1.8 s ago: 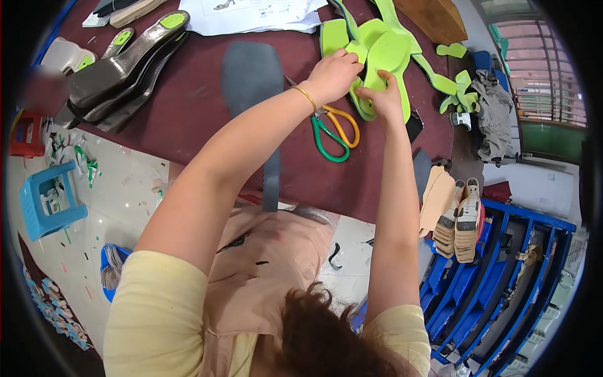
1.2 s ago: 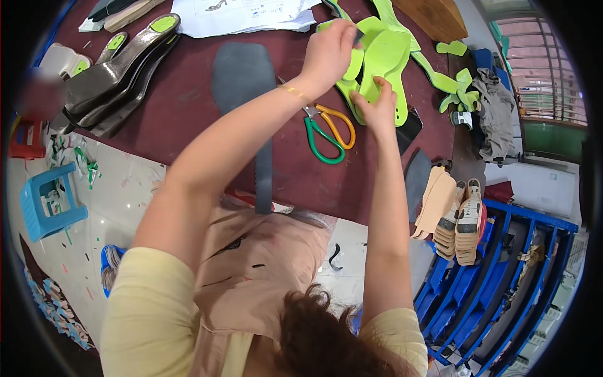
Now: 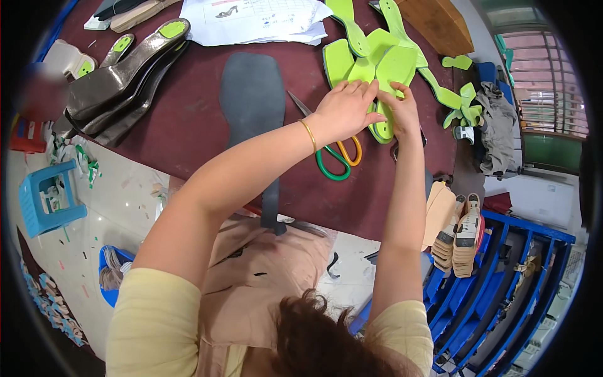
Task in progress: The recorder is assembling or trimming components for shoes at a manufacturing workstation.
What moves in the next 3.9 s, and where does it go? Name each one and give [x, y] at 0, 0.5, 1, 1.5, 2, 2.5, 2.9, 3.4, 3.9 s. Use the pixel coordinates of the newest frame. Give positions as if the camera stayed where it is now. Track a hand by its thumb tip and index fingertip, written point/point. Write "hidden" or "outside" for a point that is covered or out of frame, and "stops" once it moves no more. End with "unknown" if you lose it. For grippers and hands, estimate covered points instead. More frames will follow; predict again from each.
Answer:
green insole with white printed underside: [393, 77] [393, 88] [444, 107] [464, 172] [459, 241] [455, 241] [397, 241] [364, 247] [379, 260]
stack of green insoles: [381, 118] [378, 110] [418, 103] [410, 121] [426, 142] [408, 111] [403, 125] stops
left hand: [381, 116]/[373, 82] [374, 119]/[370, 95] [403, 115]/[387, 89] [425, 135]/[419, 91] [425, 155]/[443, 136] [411, 102]/[399, 82] [406, 209]/[422, 196] [351, 189]/[361, 182] [318, 278]/[317, 270]
right hand: [381, 93]/[392, 84] [398, 89]/[408, 95] [460, 106]/[439, 97] [483, 199]/[461, 169] [476, 282]/[464, 251] [463, 286]/[448, 245] [422, 275]/[390, 244] [392, 271]/[350, 259] [403, 294]/[374, 259]

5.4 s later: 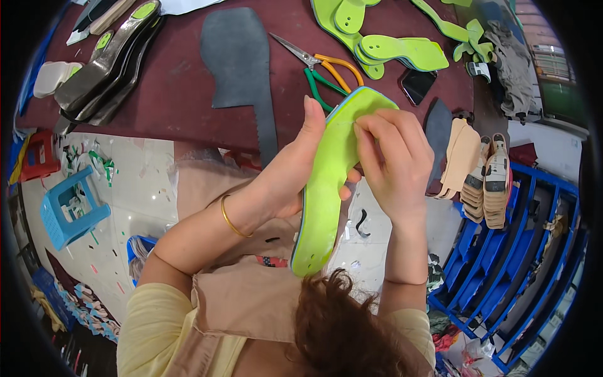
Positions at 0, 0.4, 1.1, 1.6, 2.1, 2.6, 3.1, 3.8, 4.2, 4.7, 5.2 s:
green insole with white printed underside: [330, 174] [325, 153] [337, 169] [289, 85] [303, 92] [321, 104] [352, 90] [325, 84] [335, 99] [324, 100] [302, 90]
left hand: [302, 95]/[364, 141] [295, 84]/[354, 114] [316, 99]/[369, 126] [222, 40]/[286, 34] [227, 60]/[273, 51] [243, 75]/[304, 68] [276, 58]/[323, 57] [257, 57]/[304, 52] [303, 57]/[336, 61] [285, 59]/[320, 58] [212, 62]/[279, 35]
right hand: [363, 136]/[368, 122] [352, 224]/[357, 219] [353, 133]/[384, 135] [348, 192]/[352, 193] [309, 232]/[313, 227] [365, 152]/[351, 149] [339, 226]/[342, 231] [402, 225]/[390, 240] [369, 198]/[373, 200] [378, 178]/[396, 180] [382, 167]/[402, 178]

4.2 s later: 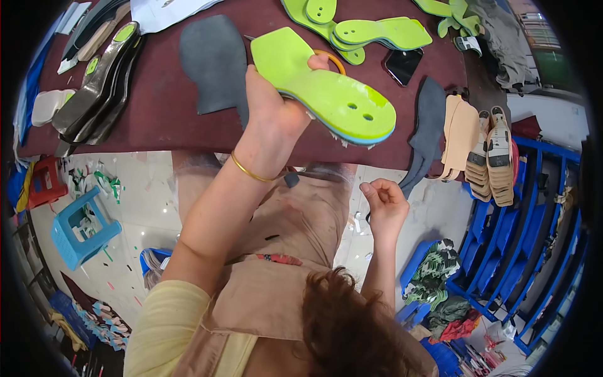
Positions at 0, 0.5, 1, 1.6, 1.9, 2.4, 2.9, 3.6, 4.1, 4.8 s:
dark gray leather cover piece: [217, 72] [217, 72] [217, 72] [217, 72] [217, 72] [217, 72] [217, 72] [217, 72] [217, 72] [242, 85]
green insole with white printed underside: [316, 90] [304, 91] [277, 85] [281, 86] [274, 87] [272, 89] [274, 94] [274, 101] [324, 125] [343, 145]
left hand: [278, 53]/[311, 51] [259, 57]/[295, 51] [189, 71]/[247, 35] [231, 53]/[272, 40] [216, 55]/[259, 37] [205, 62]/[250, 41] [203, 66]/[249, 44] [233, 46]/[277, 50] [301, 75]/[311, 78] [229, 56]/[242, 48]
right hand: [366, 186]/[371, 188] [362, 161]/[382, 162] [367, 150]/[391, 159] [404, 192]/[400, 200] [407, 183]/[403, 198] [362, 194]/[363, 192] [349, 203]/[355, 189] [373, 157]/[371, 155] [326, 153]/[341, 125] [359, 174]/[344, 142]

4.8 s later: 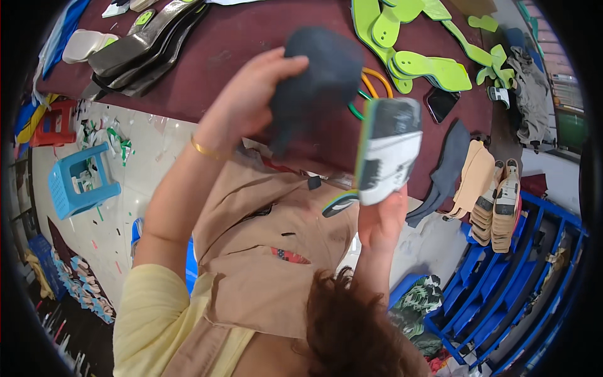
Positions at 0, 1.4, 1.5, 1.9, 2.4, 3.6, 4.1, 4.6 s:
dark gray leather cover piece: [314, 83] [302, 138] [297, 137] [297, 131] [318, 114] [389, 132] [301, 97] [304, 107]
green insole with white printed underside: [384, 162] [346, 152] [341, 151] [337, 146] [355, 132] [355, 141] [337, 146] [335, 136]
left hand: [300, 52]/[311, 48] [326, 87]/[352, 96] [322, 85]/[348, 95] [330, 81]/[347, 87] [355, 147]/[358, 113] [335, 104]/[343, 122] [353, 127]/[369, 123] [346, 139]/[364, 107]
right hand: [395, 191]/[384, 160] [373, 163]/[357, 145] [373, 159]/[355, 145] [376, 157]/[354, 141] [362, 154]/[367, 133] [369, 156]/[366, 138] [357, 154]/[350, 136] [394, 129]/[354, 118]

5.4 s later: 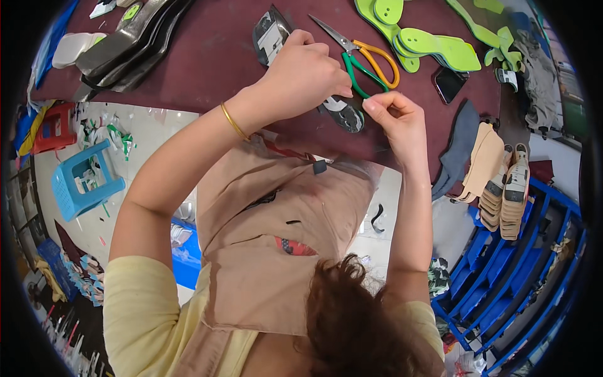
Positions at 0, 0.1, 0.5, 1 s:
dark gray leather cover piece: [263, 53] [263, 53] [260, 38] [305, 97]
green insole with white printed underside: [303, 75] [303, 76] [287, 44] [309, 109]
left hand: [344, 92]/[339, 86] [345, 95]/[340, 88] [337, 113]/[336, 97] [313, 130]/[284, 110]
right hand: [363, 104]/[366, 100] [365, 111]/[368, 109] [355, 114]/[366, 106] [379, 131]/[382, 128]

